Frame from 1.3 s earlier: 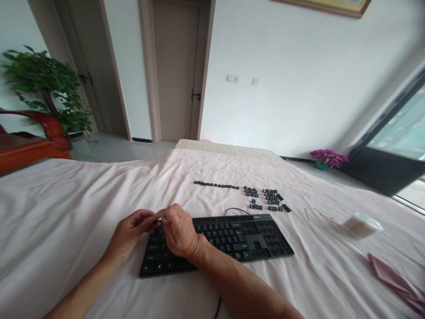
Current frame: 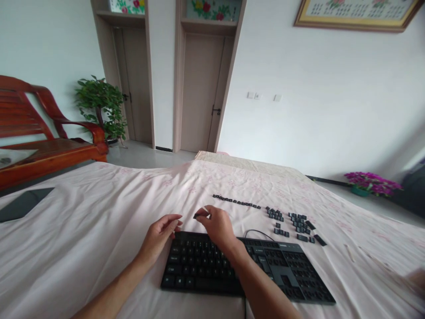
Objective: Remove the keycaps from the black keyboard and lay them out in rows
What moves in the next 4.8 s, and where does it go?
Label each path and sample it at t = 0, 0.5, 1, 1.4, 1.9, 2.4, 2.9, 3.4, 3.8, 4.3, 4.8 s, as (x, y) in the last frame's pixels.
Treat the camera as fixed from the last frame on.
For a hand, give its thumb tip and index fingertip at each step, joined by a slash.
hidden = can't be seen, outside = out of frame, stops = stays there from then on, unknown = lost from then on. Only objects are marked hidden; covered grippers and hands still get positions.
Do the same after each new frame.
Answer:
wire keycap puller: (205, 214) (217, 196) (215, 195) (214, 190) (188, 222) (187, 228) (187, 230) (188, 233) (192, 229) (195, 228) (191, 218)
black keycap: (195, 217) (212, 198) (210, 198) stops
left hand: (178, 220)/(182, 217) (180, 224)/(184, 221) (180, 224)/(184, 222) (178, 223)/(182, 221) (174, 229)/(179, 227) (179, 239)/(182, 235) (180, 241)/(181, 244) (184, 242)/(182, 247) (183, 237)/(186, 235) (183, 232)/(184, 220) (181, 230)/(179, 212)
right hand: (199, 217)/(198, 215) (215, 199)/(215, 197) (213, 197)/(212, 196) (213, 188)/(210, 194) (186, 214)/(184, 215) (182, 221)/(178, 234) (179, 228)/(175, 245) (182, 228)/(176, 244) (188, 223)/(180, 238) (190, 226)/(179, 224) (186, 220)/(184, 222)

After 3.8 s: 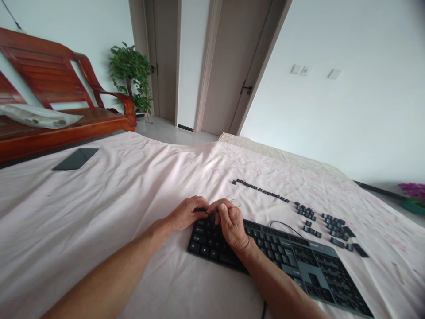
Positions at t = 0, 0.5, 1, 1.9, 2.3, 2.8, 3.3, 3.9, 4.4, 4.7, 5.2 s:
wire keycap puller: (224, 209) (227, 209) (220, 198) (246, 183) (246, 182) (234, 196) (222, 211) (224, 213) (233, 218) (237, 217) (220, 202)
black keycap: hidden hidden (209, 204) (240, 184) stops
left hand: (212, 214)/(214, 213) (211, 209)/(211, 198) (210, 207)/(207, 190) (205, 200)/(208, 194) (205, 199)/(208, 195) (207, 203)/(211, 202) (211, 210)/(215, 212) (214, 221)/(218, 220) (216, 218)/(217, 219) (214, 209)/(217, 205) (214, 207)/(213, 194)
right hand: (221, 202)/(210, 214) (223, 206)/(211, 201) (215, 199)/(212, 200) (244, 183)/(243, 183) (243, 182)/(243, 183) (237, 184)/(226, 192) (219, 202)/(216, 213) (215, 209)/(212, 218) (226, 213)/(220, 222) (226, 214)/(214, 212) (217, 203)/(216, 205)

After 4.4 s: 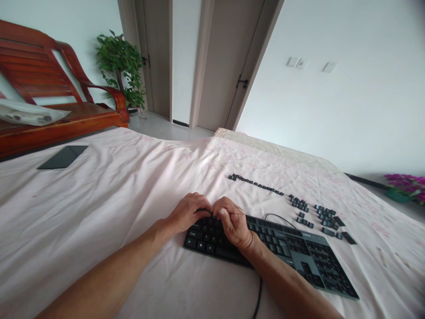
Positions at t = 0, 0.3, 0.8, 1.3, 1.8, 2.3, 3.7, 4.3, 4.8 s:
wire keycap puller: (228, 213) (232, 211) (216, 197) (247, 180) (245, 179) (249, 176) (233, 214) (222, 197) (238, 183)
black keycap: hidden hidden (207, 201) (240, 182) stops
black keycap: hidden hidden hidden hidden hidden hidden hidden (207, 201) (228, 188)
left hand: (212, 213)/(213, 214) (209, 205)/(213, 200) (209, 203)/(209, 190) (202, 197)/(204, 187) (202, 197)/(206, 192) (203, 198)/(208, 195) (218, 217)/(219, 217) (208, 202)/(208, 189) (208, 200)/(209, 188)
right hand: (221, 208)/(215, 217) (221, 209)/(210, 208) (213, 199)/(211, 200) (243, 182)/(242, 183) (244, 180)/(241, 180) (245, 173)/(244, 179) (227, 209)/(218, 218) (222, 198)/(215, 195) (231, 189)/(230, 189)

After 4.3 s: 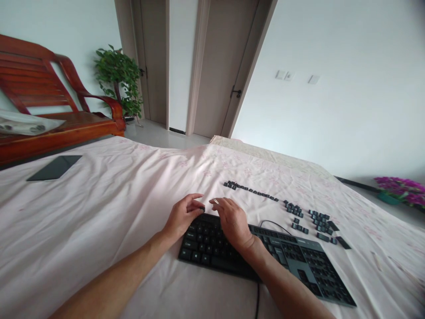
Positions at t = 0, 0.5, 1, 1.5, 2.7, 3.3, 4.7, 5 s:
wire keycap puller: (217, 205) (233, 190) (247, 188) (247, 188) (223, 219) (236, 226) (252, 191) (251, 189)
black keycap: (203, 209) (222, 196) (239, 189) stops
left hand: (203, 210)/(203, 197) (203, 209)/(204, 196) (203, 207)/(204, 199) (203, 208)/(206, 204) (214, 223)/(216, 224) (220, 226)/(219, 229) (212, 217)/(216, 202) (212, 216)/(216, 204)
right hand: (216, 206)/(210, 203) (226, 197)/(226, 197) (243, 189)/(243, 190) (243, 189)/(242, 189) (217, 215)/(214, 224) (227, 221)/(221, 231) (251, 193)/(249, 193) (249, 190)/(248, 191)

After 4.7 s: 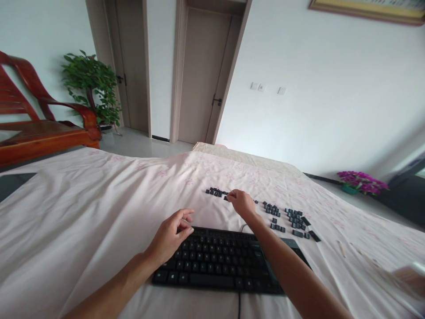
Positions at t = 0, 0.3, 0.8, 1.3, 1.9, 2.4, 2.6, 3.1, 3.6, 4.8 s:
wire keycap puller: (232, 196) (232, 194) (232, 194) (223, 215) (207, 231) (219, 232) (219, 232) (214, 223) (216, 221) (243, 197)
black keycap: hidden hidden hidden hidden hidden hidden hidden (202, 225) (206, 225) (229, 198)
left hand: (190, 228)/(194, 212) (190, 228)/(194, 213) (190, 227)/(194, 214) (193, 235)/(200, 225) (198, 240)/(199, 237) (204, 238)/(205, 235) (205, 231)/(207, 228) (204, 227)/(206, 212) (206, 228)/(208, 214) (185, 210)/(187, 211)
right hand: (230, 198)/(229, 198) (230, 195)/(229, 196) (229, 194)/(228, 196) (221, 203)/(216, 210) (203, 229)/(199, 235) (215, 230)/(207, 235) (215, 231)/(205, 229) (214, 224)/(207, 219) (213, 224)/(212, 222) (241, 197)/(240, 197)

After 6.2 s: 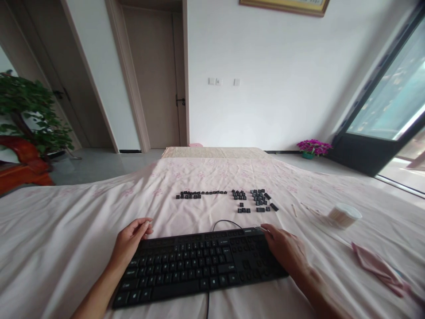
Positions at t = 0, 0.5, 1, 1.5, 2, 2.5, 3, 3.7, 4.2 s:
wire keycap puller: (267, 231) (265, 232) (264, 233) (264, 234) (257, 218) (184, 232) (181, 236) (188, 240) (185, 226)
left hand: (149, 222)/(151, 221) (145, 228)/(148, 224) (146, 228)/(149, 225) (147, 229)/(150, 226) (151, 226)/(155, 223) (173, 233)/(179, 231) (174, 247)/(176, 248) (177, 245)/(180, 243) (172, 231)/(172, 215)
right hand: (265, 231)/(261, 228) (264, 232)/(259, 229) (265, 232)/(260, 229) (261, 233)/(260, 228) (253, 217)/(248, 218) (185, 225)/(179, 230) (174, 238)/(170, 245) (179, 240)/(172, 246) (184, 227)/(180, 227)

